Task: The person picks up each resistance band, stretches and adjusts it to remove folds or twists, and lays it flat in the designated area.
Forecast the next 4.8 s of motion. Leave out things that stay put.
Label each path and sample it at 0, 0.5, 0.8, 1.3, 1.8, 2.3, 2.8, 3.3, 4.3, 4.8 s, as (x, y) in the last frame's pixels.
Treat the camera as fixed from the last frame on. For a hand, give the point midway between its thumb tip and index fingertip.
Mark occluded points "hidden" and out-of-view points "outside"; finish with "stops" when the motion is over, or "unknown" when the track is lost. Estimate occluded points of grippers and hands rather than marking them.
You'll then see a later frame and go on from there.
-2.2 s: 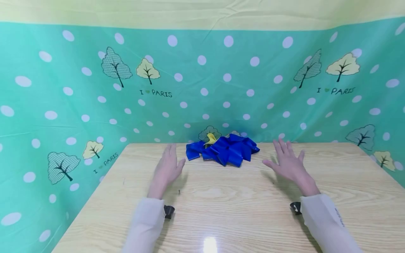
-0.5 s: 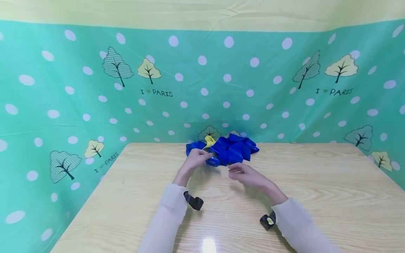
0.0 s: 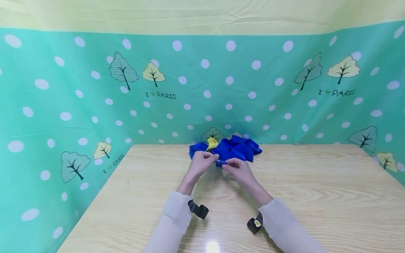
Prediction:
blue resistance band: (221, 160) (224, 155) (224, 154) (225, 165) (229, 144) (230, 133) (234, 126) (234, 124) (239, 169) (242, 181)
left hand: (216, 159) (214, 157) (215, 165) (214, 157) (221, 131) (227, 108) (231, 93) (222, 114) (233, 202) (237, 224)
right hand: (222, 166) (224, 159) (228, 155) (230, 158) (226, 155) (230, 143) (233, 134) (237, 121) (243, 139) (249, 142)

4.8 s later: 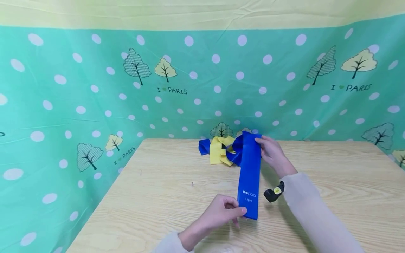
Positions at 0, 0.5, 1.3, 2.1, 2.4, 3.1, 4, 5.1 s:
blue resistance band: (250, 174) (250, 185) (247, 193) (228, 192) (213, 197) (189, 196) (188, 191) (189, 195)
left hand: (244, 215) (244, 232) (237, 246) (211, 243) (199, 248) (182, 250) (173, 243) (172, 220)
right hand: (257, 137) (257, 149) (252, 157) (241, 149) (227, 149) (200, 153) (204, 159) (217, 156)

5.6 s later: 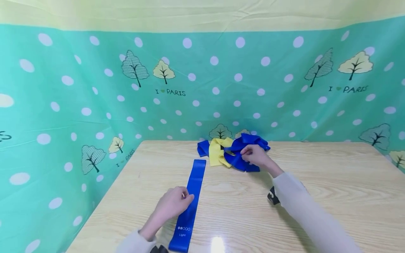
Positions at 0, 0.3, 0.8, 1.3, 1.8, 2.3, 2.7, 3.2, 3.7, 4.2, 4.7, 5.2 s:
blue resistance band: (250, 156) (250, 156) (248, 158) (246, 156) (247, 158) (246, 163) (246, 168) (253, 173) (261, 185) (260, 195) (259, 194) (253, 189)
left hand: (189, 201) (202, 192) (227, 184) (246, 180) (247, 170) (239, 171) (236, 177) (247, 191) (258, 212) (249, 231) (235, 232) (216, 213)
right hand: (241, 157) (247, 165) (250, 171) (253, 155) (248, 156) (237, 177) (248, 183) (253, 171) (254, 161) (262, 160) (273, 158) (284, 165)

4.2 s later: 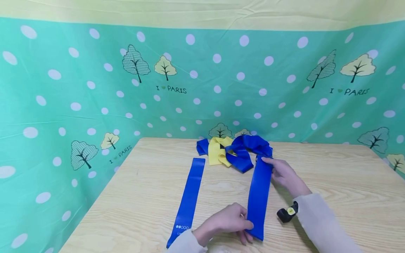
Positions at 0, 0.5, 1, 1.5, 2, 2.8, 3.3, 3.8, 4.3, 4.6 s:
blue resistance band: (259, 195) (259, 194) (252, 189) (245, 188) (245, 188) (244, 182) (240, 188) (236, 194) (235, 198) (231, 197)
left hand: (248, 230) (233, 231) (214, 212) (200, 194) (197, 191) (194, 189) (190, 189) (192, 171) (200, 163) (209, 160)
right hand: (262, 160) (272, 159) (284, 165) (287, 170) (290, 173) (291, 178) (286, 187) (280, 206) (268, 232) (259, 243)

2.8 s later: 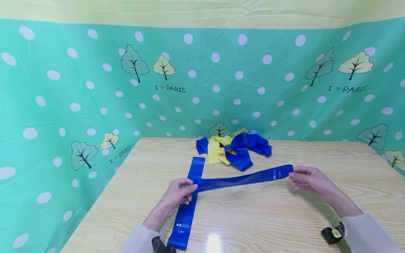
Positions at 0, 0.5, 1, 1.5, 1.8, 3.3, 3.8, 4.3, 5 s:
blue resistance band: (244, 180) (240, 186) (236, 192) (234, 197) (230, 196) (213, 198) (210, 200) stops
left hand: (194, 188) (190, 188) (191, 170) (200, 162) (208, 158) (212, 157) (212, 157) (201, 157) (206, 158)
right hand: (290, 176) (285, 185) (279, 204) (267, 229) (258, 240) (211, 252) (213, 252) (219, 251) (220, 251)

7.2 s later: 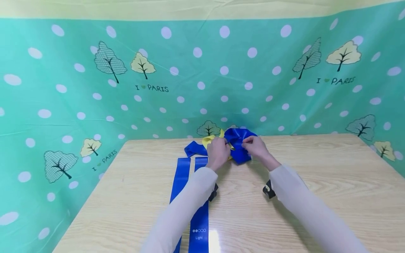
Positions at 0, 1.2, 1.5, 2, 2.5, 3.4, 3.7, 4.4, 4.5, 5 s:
blue resistance band: (239, 145) (250, 136) (252, 131) (254, 130) (252, 132) (260, 162) (256, 164) (257, 161) (256, 159) (249, 143)
left hand: (226, 147) (235, 156) (236, 156) (251, 148) (248, 148) (242, 166) (243, 167) (246, 156) (246, 153) (244, 141)
right hand: (241, 143) (251, 124) (253, 114) (253, 99) (248, 102) (270, 130) (259, 144) (247, 149) (248, 143) (245, 112)

